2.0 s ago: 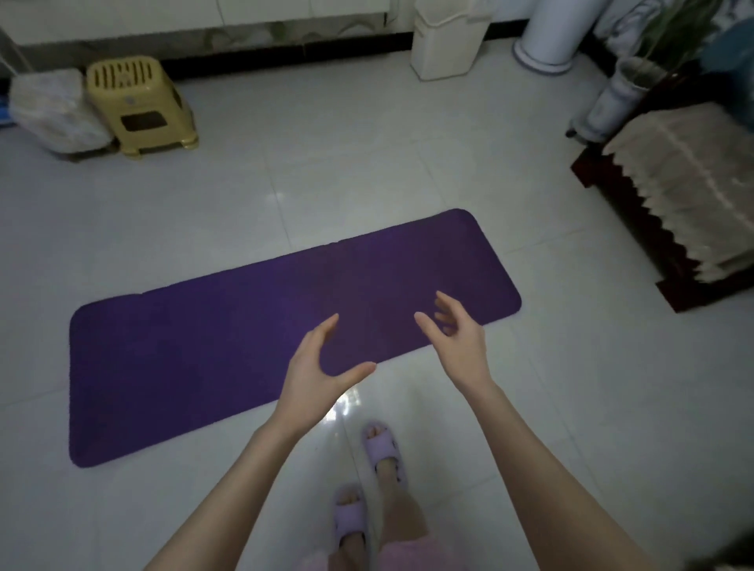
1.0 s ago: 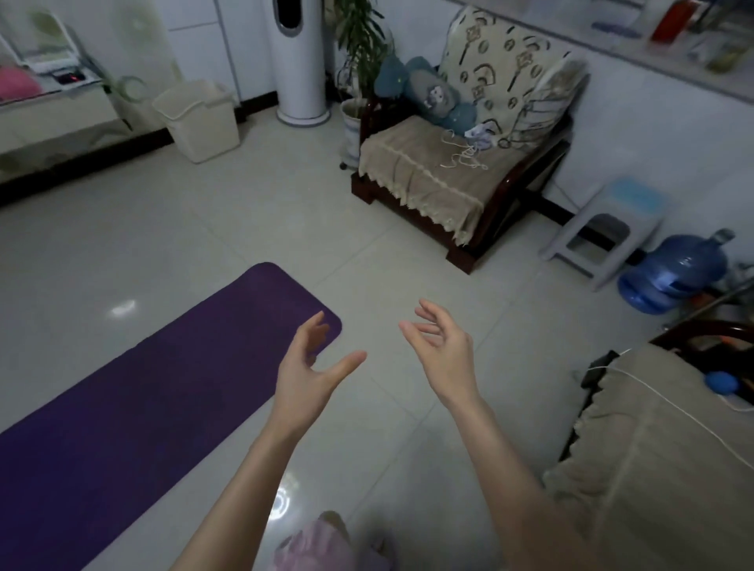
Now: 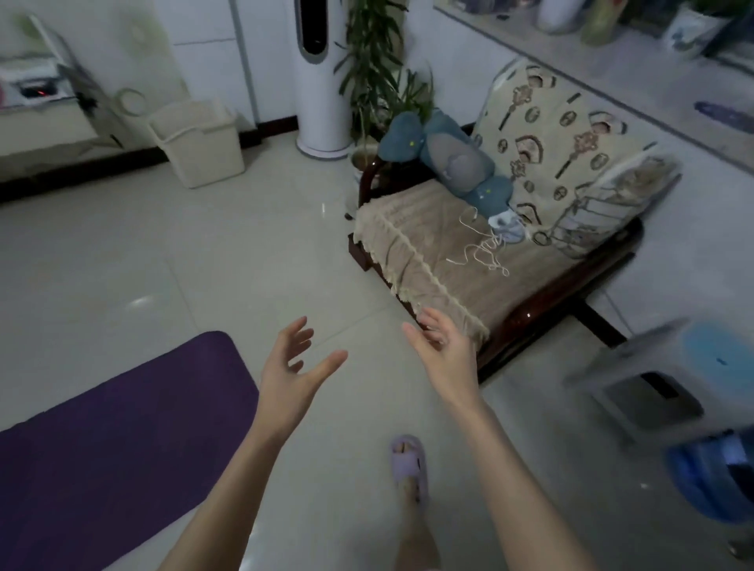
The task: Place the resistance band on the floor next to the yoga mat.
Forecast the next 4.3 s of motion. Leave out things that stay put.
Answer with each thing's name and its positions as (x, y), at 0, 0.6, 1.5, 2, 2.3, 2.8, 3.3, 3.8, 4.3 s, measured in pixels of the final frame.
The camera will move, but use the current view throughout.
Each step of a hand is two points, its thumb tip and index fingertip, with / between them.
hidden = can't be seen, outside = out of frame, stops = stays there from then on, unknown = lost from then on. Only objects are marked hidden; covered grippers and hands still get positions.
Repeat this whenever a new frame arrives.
left hand: (343, 351)/(311, 313) (323, 179)/(289, 169) (197, 54)/(174, 53) (148, 17)/(128, 17) (126, 10)/(111, 10) (136, 30)/(126, 35) (156, 80)/(149, 88) (180, 128)/(171, 135) (188, 156)/(175, 160)
right hand: (404, 326)/(418, 306) (347, 170)/(350, 160) (217, 52)/(221, 51) (169, 19)/(173, 18) (150, 13)/(155, 14) (158, 34)/(161, 36) (172, 79)/(174, 79) (187, 127)/(190, 129) (190, 155)/(194, 159)

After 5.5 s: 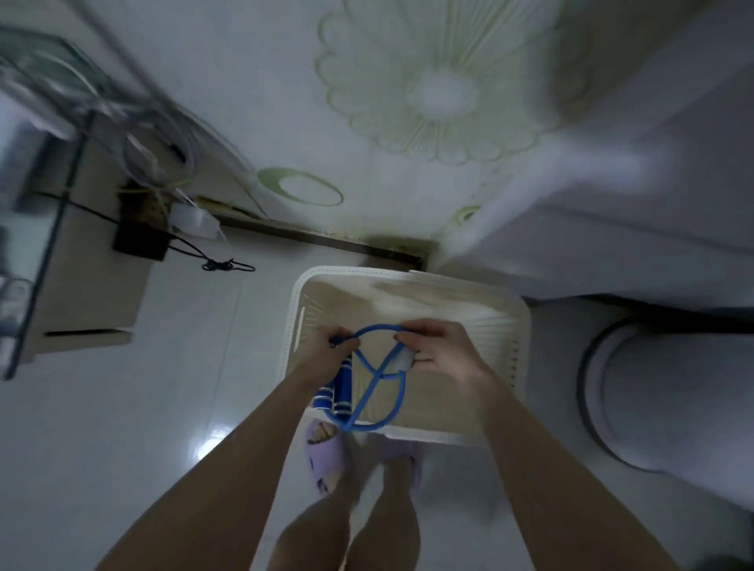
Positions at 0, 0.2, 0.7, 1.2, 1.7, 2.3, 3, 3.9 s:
blue resistance band: (363, 377) (365, 405) outside outside hidden hidden hidden hidden
left hand: (356, 339)/(356, 342) (360, 342)/(361, 344) (444, 440)/(438, 438) outside unknown
right hand: (395, 336)/(396, 328) (428, 354)/(426, 338) (598, 535)/(580, 480) outside unknown

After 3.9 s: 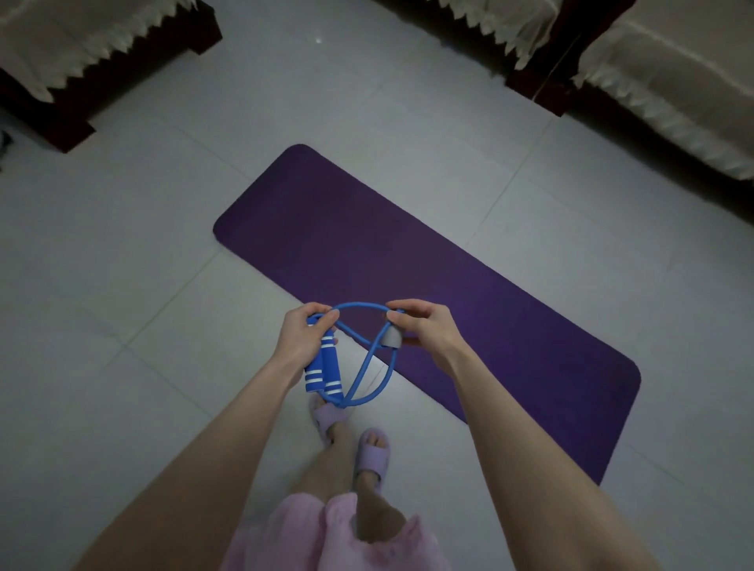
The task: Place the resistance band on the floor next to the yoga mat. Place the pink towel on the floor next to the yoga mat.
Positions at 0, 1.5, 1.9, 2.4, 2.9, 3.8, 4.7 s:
blue resistance band: (351, 353) (267, 314) (269, 313) (264, 313) (264, 313) (264, 313) hidden
left hand: (336, 312)/(336, 315) (247, 308)/(251, 311) (252, 310)/(255, 312) (249, 316)/(239, 317) (205, 298)/(191, 301) outside outside
right hand: (387, 314)/(386, 305) (266, 292)/(267, 289) (268, 294)/(267, 291) (262, 294)/(266, 286) (215, 269)/(222, 262) outside outside

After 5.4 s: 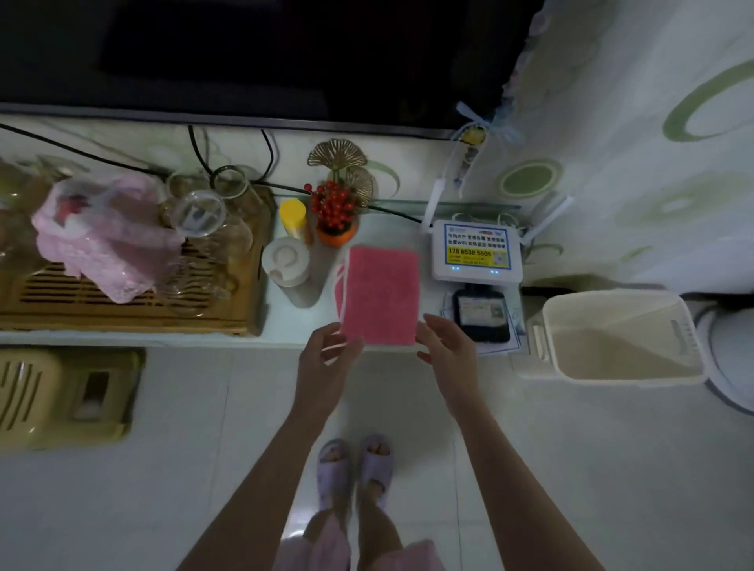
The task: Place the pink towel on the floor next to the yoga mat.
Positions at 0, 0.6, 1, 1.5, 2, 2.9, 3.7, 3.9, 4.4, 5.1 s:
folded pink towel: (379, 294) (383, 297) (383, 301) (385, 314) (409, 415) outside outside outside outside outside
left hand: (360, 336)/(346, 321) (370, 282)/(341, 289) (372, 275)/(351, 285) (378, 285)/(376, 293) (414, 388)/(416, 392) outside outside outside outside outside
right hand: (418, 324)/(419, 317) (391, 277)/(418, 263) (392, 281)/(415, 260) (398, 294)/(422, 274) (440, 400)/(467, 383) outside outside outside outside outside

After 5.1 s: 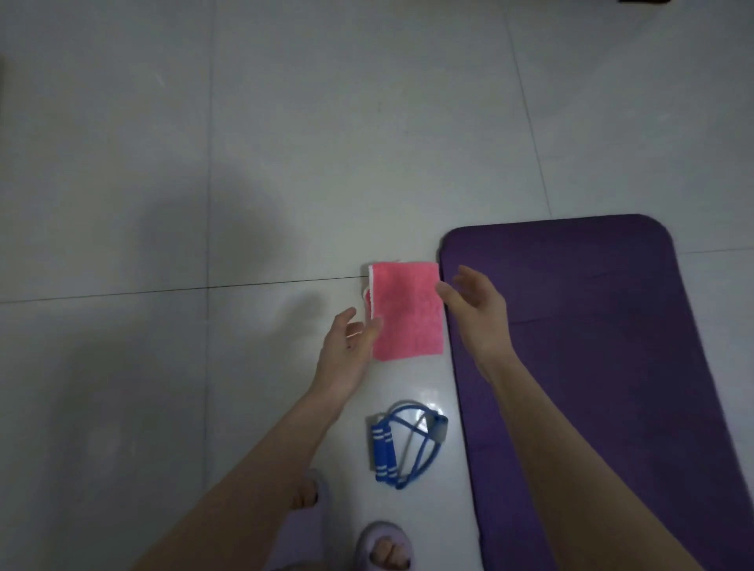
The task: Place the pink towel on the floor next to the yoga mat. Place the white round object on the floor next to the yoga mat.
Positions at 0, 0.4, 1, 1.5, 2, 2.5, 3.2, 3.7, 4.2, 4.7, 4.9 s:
right hand: (436, 285)/(451, 267) (681, 283)/(652, 178) unknown

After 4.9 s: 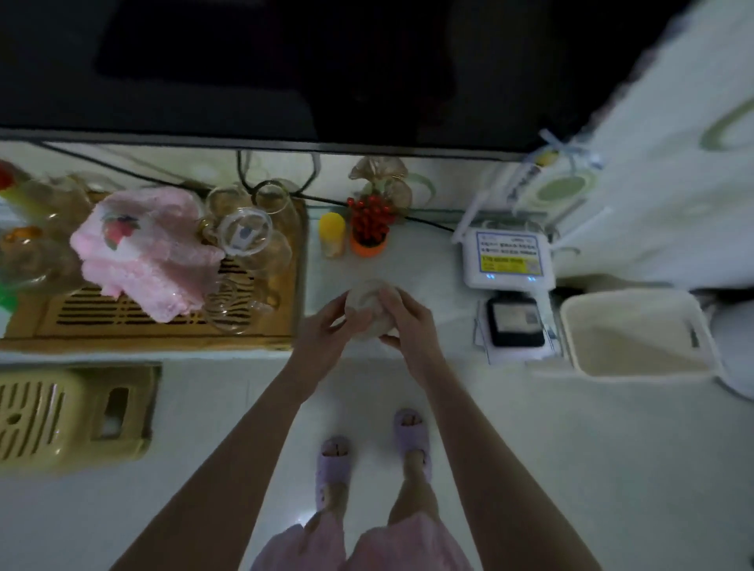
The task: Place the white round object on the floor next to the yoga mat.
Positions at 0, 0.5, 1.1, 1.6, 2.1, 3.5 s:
white round-lidded bottle: (371, 308) (486, 424) outside outside outside outside
left hand: (371, 308)/(373, 294) (505, 450)/(511, 435) outside outside outside outside
right hand: (381, 290)/(369, 290) (530, 438)/(518, 429) outside outside outside outside

